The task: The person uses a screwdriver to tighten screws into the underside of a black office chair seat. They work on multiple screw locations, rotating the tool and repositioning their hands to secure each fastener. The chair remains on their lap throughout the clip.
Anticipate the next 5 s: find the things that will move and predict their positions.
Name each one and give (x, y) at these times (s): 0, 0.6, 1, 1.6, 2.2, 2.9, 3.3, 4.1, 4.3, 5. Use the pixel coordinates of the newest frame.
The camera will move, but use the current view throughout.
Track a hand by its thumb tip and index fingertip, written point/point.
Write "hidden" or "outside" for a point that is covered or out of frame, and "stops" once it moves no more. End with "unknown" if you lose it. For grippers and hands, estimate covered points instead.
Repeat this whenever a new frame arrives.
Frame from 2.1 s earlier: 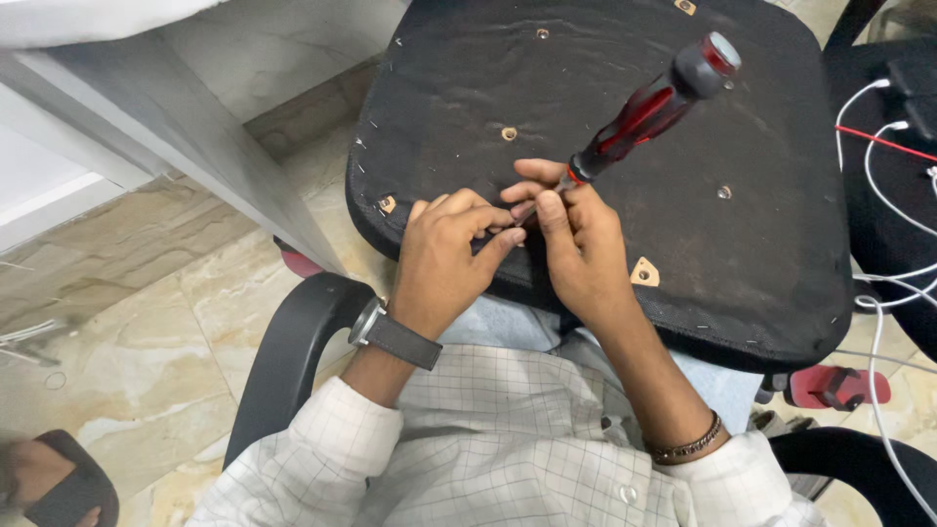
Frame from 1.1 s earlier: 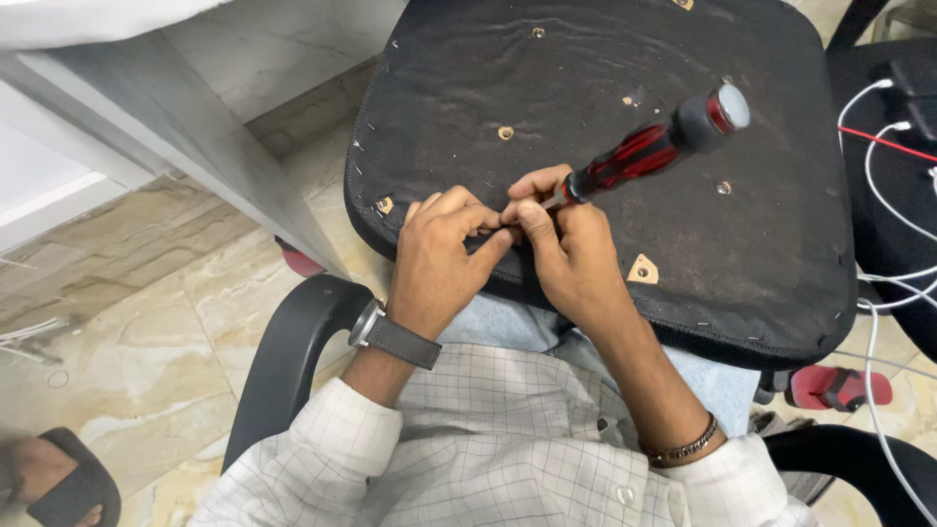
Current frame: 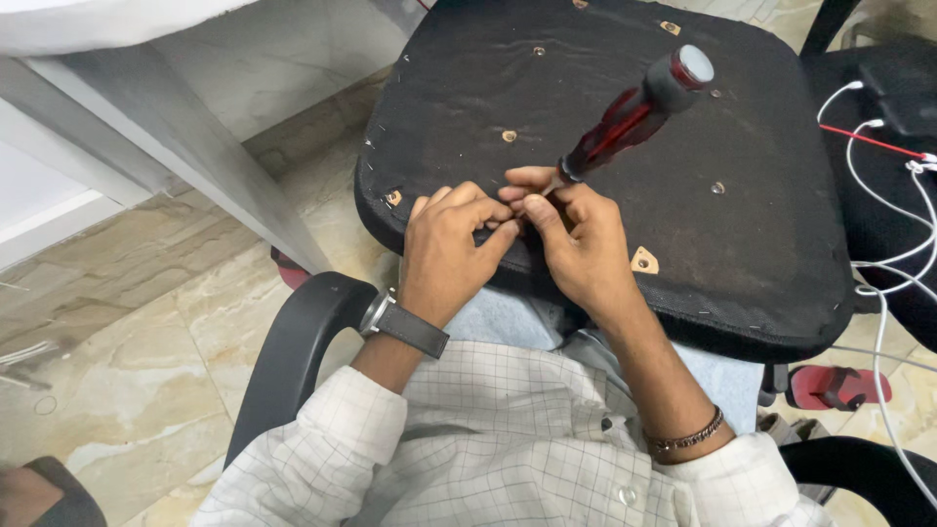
red and black screwdriver: (589, 154) (590, 151) (563, 151) (562, 140) (570, 131) (564, 149) (579, 151) (566, 136) (567, 149) (556, 139)
right hand: (529, 194)/(513, 176) (534, 193)/(519, 191) (518, 196)/(515, 195) (522, 195)/(509, 182) (536, 187)/(522, 178) (522, 197)/(515, 189) (524, 194)/(538, 193) (531, 188)/(519, 185) (526, 194)/(532, 192) (524, 195)/(533, 200)

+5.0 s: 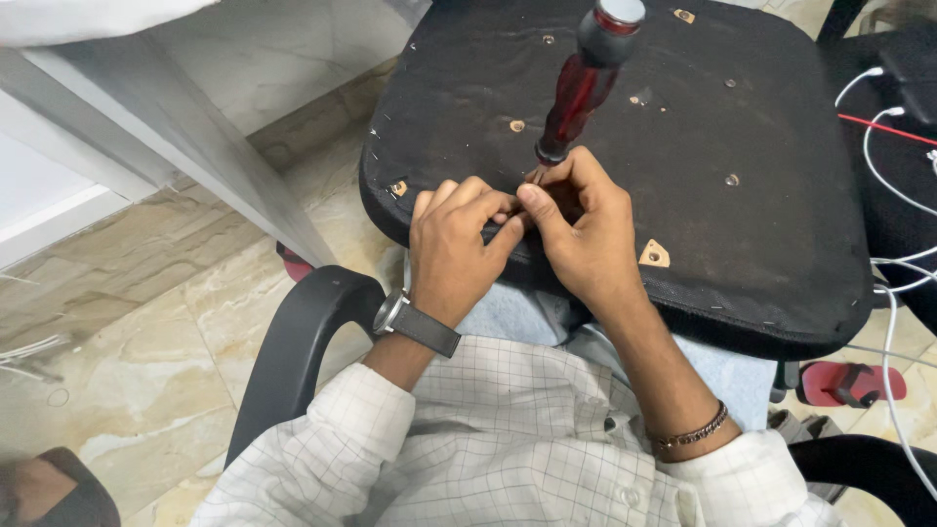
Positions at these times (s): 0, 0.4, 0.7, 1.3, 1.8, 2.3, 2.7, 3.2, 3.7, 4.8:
red and black screwdriver: (561, 130) (560, 136) (555, 123) (568, 126) (563, 132) (586, 148) (568, 128) (576, 141) (584, 145) (585, 145)
right hand: (527, 188)/(536, 193) (521, 185)/(523, 184) (525, 185)/(517, 183) (533, 183)/(525, 194) (527, 185)/(525, 187) (530, 190)/(538, 189) (533, 179)/(535, 183) (528, 185)/(537, 179) stops

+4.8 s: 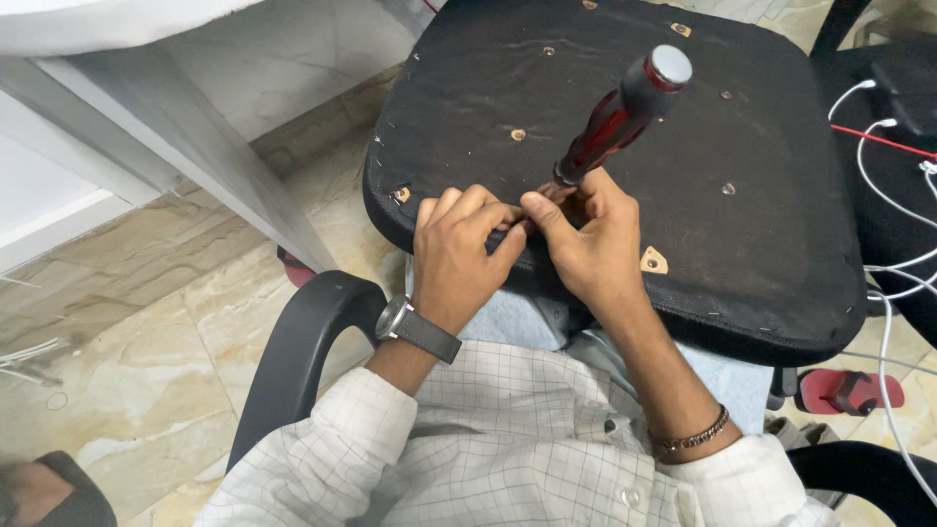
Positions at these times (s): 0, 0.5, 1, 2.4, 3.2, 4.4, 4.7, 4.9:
red and black screwdriver: (586, 154) (599, 152) (633, 118) (758, 287) (593, 294) (605, 281) stops
black office chair seat: (612, 164) (612, 164) (612, 163) (606, 256) (621, 256) stops
left hand: (525, 228)/(518, 222) (526, 228)/(517, 221) (453, 186)/(428, 160) (393, 256)/(345, 214) (601, 271)/(603, 181) (625, 260)/(636, 186) (621, 261)/(632, 186) (614, 270)/(627, 195)
right hand: (532, 197)/(544, 191) (531, 195)/(545, 197) (614, 158)/(596, 181) (764, 324)/(789, 316) (578, 326)/(614, 341) (643, 288)/(656, 266) (650, 288)/(665, 262) (651, 285)/(663, 264)

